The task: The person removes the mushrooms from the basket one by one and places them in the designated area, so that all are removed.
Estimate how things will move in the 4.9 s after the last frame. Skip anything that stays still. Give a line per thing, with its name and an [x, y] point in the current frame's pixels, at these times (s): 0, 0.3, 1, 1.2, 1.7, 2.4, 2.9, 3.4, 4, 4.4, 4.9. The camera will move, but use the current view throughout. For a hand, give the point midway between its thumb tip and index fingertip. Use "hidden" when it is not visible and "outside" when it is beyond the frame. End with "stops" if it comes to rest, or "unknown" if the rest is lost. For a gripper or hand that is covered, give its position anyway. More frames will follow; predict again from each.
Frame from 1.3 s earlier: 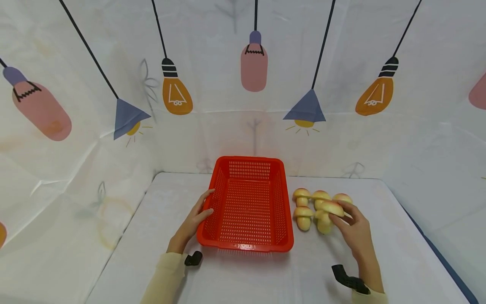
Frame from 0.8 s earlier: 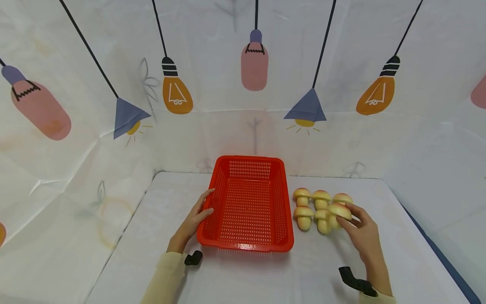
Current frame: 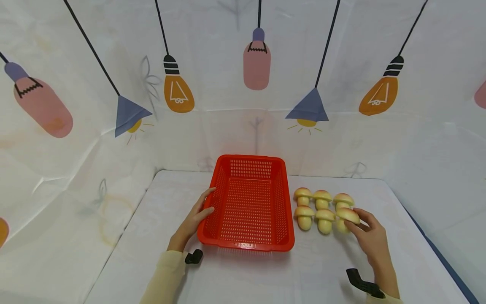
right hand: [354, 218] [358, 220] [356, 223] [357, 222] [358, 221] [359, 222] [359, 222] [358, 222] [355, 220] [354, 217] [337, 207]

